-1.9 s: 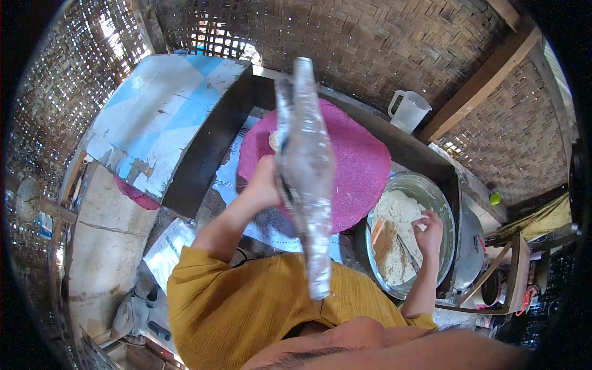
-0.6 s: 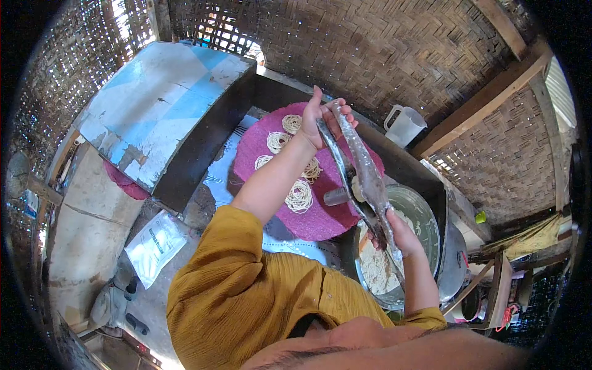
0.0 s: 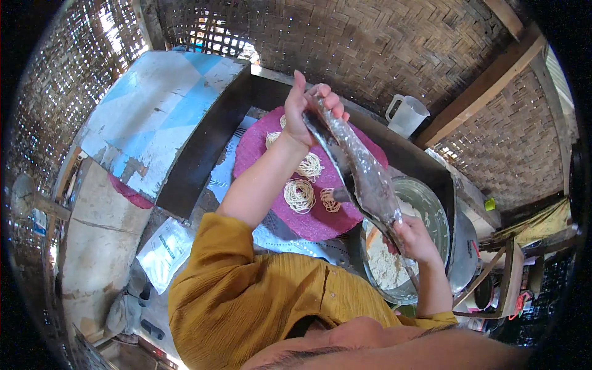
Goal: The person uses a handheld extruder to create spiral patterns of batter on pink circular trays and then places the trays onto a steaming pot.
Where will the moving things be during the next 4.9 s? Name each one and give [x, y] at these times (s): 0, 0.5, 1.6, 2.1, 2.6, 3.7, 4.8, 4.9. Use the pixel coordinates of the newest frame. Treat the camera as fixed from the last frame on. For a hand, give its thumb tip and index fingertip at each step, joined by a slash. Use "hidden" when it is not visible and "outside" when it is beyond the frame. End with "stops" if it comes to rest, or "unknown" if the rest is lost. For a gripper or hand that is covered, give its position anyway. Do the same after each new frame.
extruder barrel with handles: [350, 185] [345, 180] [382, 176] [358, 161] [349, 160] [354, 168] [397, 163] [395, 162]
wooden extruder plunger: [372, 180] [369, 180] [401, 180] [378, 151] [365, 154] [371, 164] [411, 162] [412, 159]
left hand: [290, 75]/[319, 96] [279, 66]/[310, 93] [336, 202]/[339, 186] [308, 59]/[352, 59] [310, 74]/[328, 68] [306, 71]/[336, 68] [334, 157]/[340, 129] [351, 160]/[365, 131]
right hand: [398, 220]/[388, 232] [395, 225]/[390, 230] [413, 221]/[403, 218] [404, 180]/[386, 199] [391, 180]/[388, 197] [394, 196]/[391, 200] [419, 198]/[410, 199] [420, 196]/[406, 198]

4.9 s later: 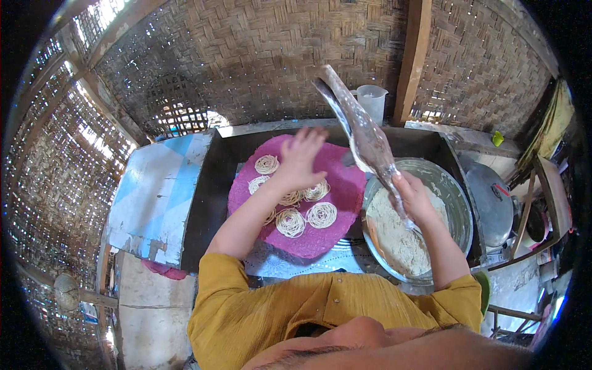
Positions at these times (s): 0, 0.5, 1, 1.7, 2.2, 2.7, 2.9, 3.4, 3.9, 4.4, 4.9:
extruder barrel with handles: [357, 155] [409, 199] [389, 203] [340, 175] [317, 195] [307, 196] [311, 198] [334, 194] [410, 211] [402, 186] [415, 198]
wooden extruder plunger: [371, 144] [425, 122] [487, 255] [408, 212] [368, 233] [356, 229] [359, 230] [358, 233] [380, 252] [379, 236] [386, 241]
wooden-handled batter knife: [427, 240] [427, 240] [427, 240] [426, 241] [436, 228] [432, 217] [431, 213] [425, 200] [467, 209] [486, 219] [468, 219]
left hand: [323, 172]/[322, 142] [397, 166]/[399, 151] [387, 217]/[388, 201] [369, 191]/[368, 168] [326, 199]/[338, 177] [326, 207]/[329, 184] [331, 212]/[335, 187] [338, 183]/[347, 179] [416, 221]/[417, 195] [406, 196]/[398, 184] [413, 204]/[405, 190]
right hand: [394, 174]/[386, 182] [429, 150]/[444, 126] [512, 218]/[526, 195] [435, 246]/[439, 232] [442, 233]/[443, 233] [422, 220]/[423, 220] [416, 216]/[417, 217] [427, 216]/[426, 222] [483, 226]/[479, 207] [498, 232]/[503, 223] [460, 227]/[460, 222]

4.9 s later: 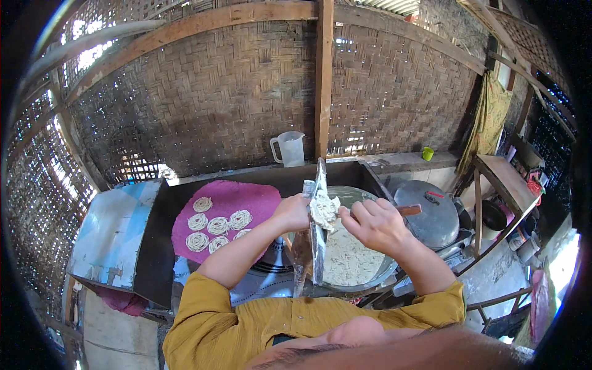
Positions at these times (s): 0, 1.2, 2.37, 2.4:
extruder barrel with handles: [321, 213] [313, 210] [317, 194] [318, 194]
wooden extruder plunger: [302, 254] [298, 253] [321, 241] [322, 241]
wooden-handled batter knife: [365, 213] [344, 203] [346, 210] [347, 209]
left hand: [318, 217]/[312, 208] [312, 215]/[309, 205] [318, 196]/[319, 187] [318, 195]/[318, 187]
right hand: [356, 220]/[351, 214] [349, 210]/[353, 201] [358, 215]/[361, 207] [357, 217]/[361, 209]

